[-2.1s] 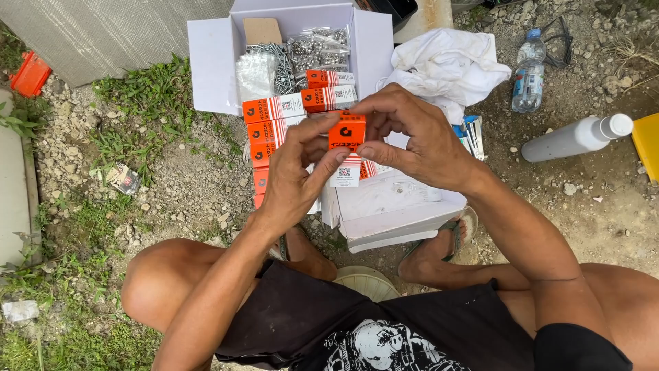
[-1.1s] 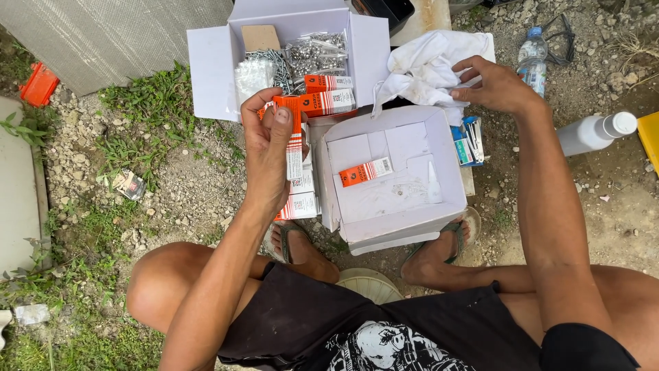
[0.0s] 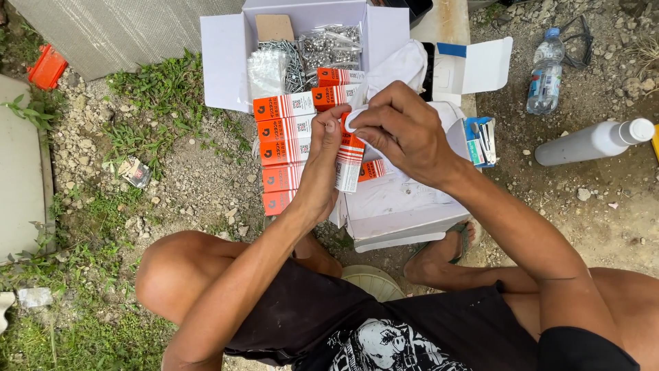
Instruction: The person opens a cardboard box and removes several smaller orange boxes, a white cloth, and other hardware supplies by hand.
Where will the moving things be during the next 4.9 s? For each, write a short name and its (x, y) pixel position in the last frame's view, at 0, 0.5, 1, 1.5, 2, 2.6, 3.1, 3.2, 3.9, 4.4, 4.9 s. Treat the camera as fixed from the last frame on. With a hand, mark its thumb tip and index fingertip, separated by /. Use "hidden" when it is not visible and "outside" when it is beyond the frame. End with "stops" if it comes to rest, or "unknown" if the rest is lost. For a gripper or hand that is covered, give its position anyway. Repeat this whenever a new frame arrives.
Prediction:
orange and white glue box: (349, 157) (349, 167) (351, 166) (347, 166) (335, 128) (331, 110) (340, 61) stops
white cloth: (396, 77) (383, 85) (385, 83) (384, 84) (454, 67) (447, 62) stops
left hand: (329, 115)/(347, 104) (335, 130)/(353, 120) (333, 131)/(349, 117) (331, 133)/(348, 123) (311, 112)/(304, 97) (303, 108)/(290, 106) (262, 98)/(260, 85) (258, 98)/(257, 87) (265, 103)/(265, 92) (294, 100)/(296, 93) (333, 127)/(333, 111)
right hand: (358, 125)/(353, 120) (360, 133)/(358, 128) (355, 136)/(354, 129) (365, 129)/(360, 112) outside/(544, 12) (354, 111)/(353, 92) (359, 78)/(350, 48) (356, 78)/(347, 53) (363, 129)/(369, 124) (435, 161)/(423, 154) (420, 147)/(412, 136)

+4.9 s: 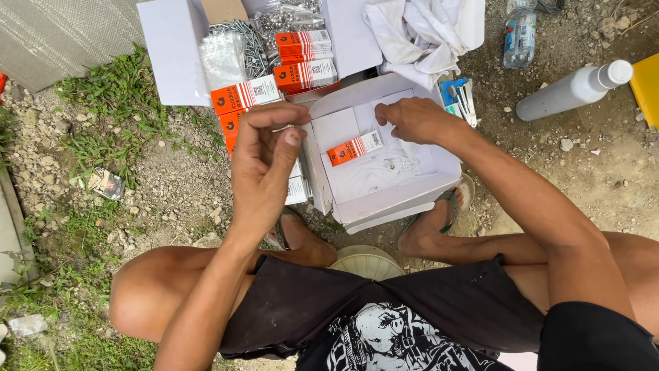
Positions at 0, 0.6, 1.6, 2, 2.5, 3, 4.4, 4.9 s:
white cloth: (415, 35) (415, 35) (405, 31) (425, 17) (315, 83) (322, 92) (315, 98) (389, 61)
small white glue bottle: hidden (350, 148) (335, 140) (321, 119) (329, 131) (320, 141) (322, 155) (322, 148)
left hand: (294, 132)/(292, 115) (350, 159)/(359, 149) (334, 142)/(346, 131) (313, 128)/(320, 99) (314, 137)/(311, 99) (309, 130)/(312, 98) (307, 137)/(319, 129) (306, 138)/(323, 136)
right hand: (399, 130)/(389, 119) (350, 141)/(343, 117) (422, 37)/(433, 34) outside (334, 121)/(322, 108) (324, 147)/(316, 135) (319, 146)/(321, 143) (456, 33)/(463, 22)

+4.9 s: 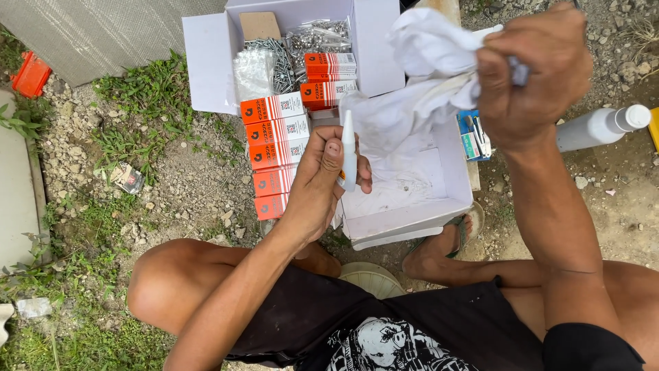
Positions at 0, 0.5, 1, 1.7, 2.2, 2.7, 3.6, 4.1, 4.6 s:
orange and white glue box: (367, 171) (367, 171) (359, 160) (378, 226) (362, 243) (358, 234) (353, 195) (292, 187) hidden
white cloth: (427, 77) (439, 71) stops
small white glue bottle: (348, 155) (324, 133) (303, 130) (332, 160) (343, 178) (348, 167) (331, 147) (307, 134) (299, 126)
left hand: (337, 143)/(351, 143) (317, 130)/(332, 113) (309, 133)/(314, 124) (361, 168)/(344, 160) (368, 180)/(374, 169) (368, 178)/(368, 160) (344, 155)/(338, 166) (324, 134)/(325, 146) (311, 123)/(320, 132)
right hand: (489, 58)/(494, 49) (369, 126)/(375, 108) (376, 172)/(360, 149) (389, 212)/(333, 124) (390, 205)/(335, 119) (386, 200)/(331, 112) (378, 172)/(338, 101) (352, 148)/(335, 152) (360, 146)/(369, 151)

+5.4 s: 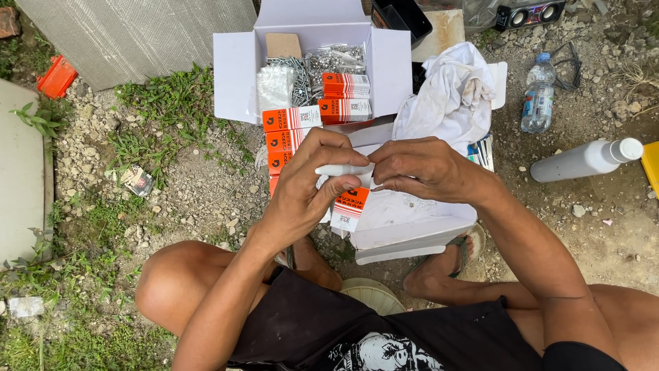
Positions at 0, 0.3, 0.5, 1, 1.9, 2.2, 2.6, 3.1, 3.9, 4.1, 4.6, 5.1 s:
orange and white glue box: (350, 204) (359, 202) (358, 202) (366, 187) (362, 162) (360, 158) (359, 159) (378, 171) stops
small white glue bottle: (342, 170) (342, 163) (345, 157) (364, 154) (358, 156) (356, 152) (355, 160) hidden hidden hidden hidden hidden
left hand: (359, 178)/(367, 156) (356, 173)/(354, 142) (360, 168)/(354, 131) (366, 185)/(349, 127) (364, 176)/(349, 131) (360, 170)/(346, 129) (357, 174)/(350, 141) (368, 175)/(374, 167) (365, 183)/(371, 174) (363, 180)/(369, 172) (364, 179)/(370, 170) (359, 175)/(362, 169)
right hand: (377, 181)/(372, 182) (382, 180)/(382, 181) (378, 182)/(378, 184) (391, 167)/(393, 164) (398, 135)/(381, 105) (367, 164)/(374, 163) (359, 168)/(370, 172) (354, 177)/(360, 174) (361, 181)/(359, 162) (366, 173)/(369, 162) (371, 168)/(375, 163) (426, 129)/(416, 124)

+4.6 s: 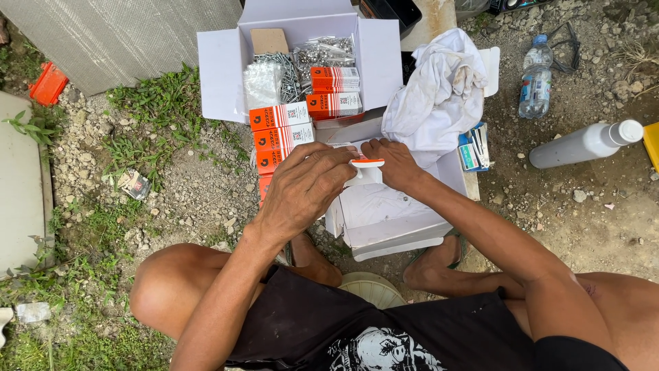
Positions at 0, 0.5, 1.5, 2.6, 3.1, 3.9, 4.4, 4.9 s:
orange and white glue box: (364, 169) (364, 169) (350, 156) (382, 179) (354, 160) (366, 165) (360, 162) (366, 165)
left hand: (352, 177)/(358, 169) (349, 172)/(351, 167) (353, 172)/(330, 147) (369, 190)/(374, 181) (362, 173)/(331, 141) (367, 183)/(347, 147) (356, 175)/(334, 142) (363, 179)/(354, 154)
right hand: (367, 162)/(371, 158) (414, 123)/(403, 119) (405, 173)/(404, 172) (388, 192)/(394, 191) (400, 146)/(397, 145) (374, 157)/(374, 137) (366, 171)/(350, 148) (375, 149)/(376, 129)

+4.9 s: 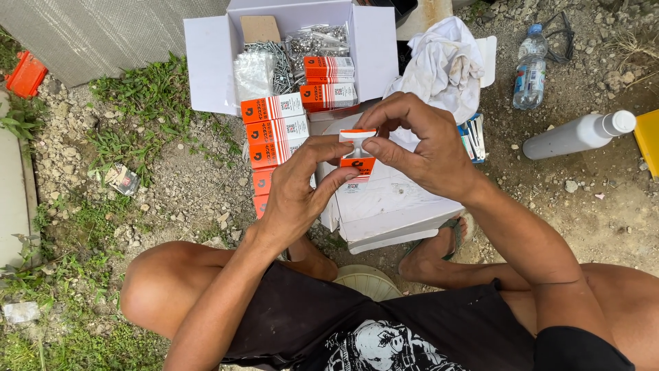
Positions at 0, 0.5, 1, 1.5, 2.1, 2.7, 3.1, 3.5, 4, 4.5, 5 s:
orange and white glue box: (357, 162) (353, 164) (348, 161) (342, 156) (379, 146) (393, 140) (389, 143) (385, 147) (395, 146) (321, 73) (319, 58)
white cloth: (440, 70) (440, 70) (440, 70) (422, 91) (420, 82) (419, 89) (394, 119) (382, 72) (380, 69) (450, 55) (445, 47)
left hand: (354, 175)/(344, 151) (351, 173)/(344, 151) (346, 170)/(338, 157) (336, 154)/(322, 136) (360, 122)/(369, 112) (361, 82)/(365, 80) (326, 78)/(346, 86) (357, 94)/(366, 101) (372, 111)/(378, 113) (311, 29)/(318, 8) outside/(301, 7)
right hand: (366, 145)/(367, 125) (360, 156)/(362, 147) (360, 165)/(354, 150) (436, 103)/(428, 65) (431, 87)/(430, 75) (382, 99)/(388, 90) (383, 141)/(389, 130) (381, 103)/(390, 98) (408, 90)/(410, 92) outside (349, 96)/(360, 30)

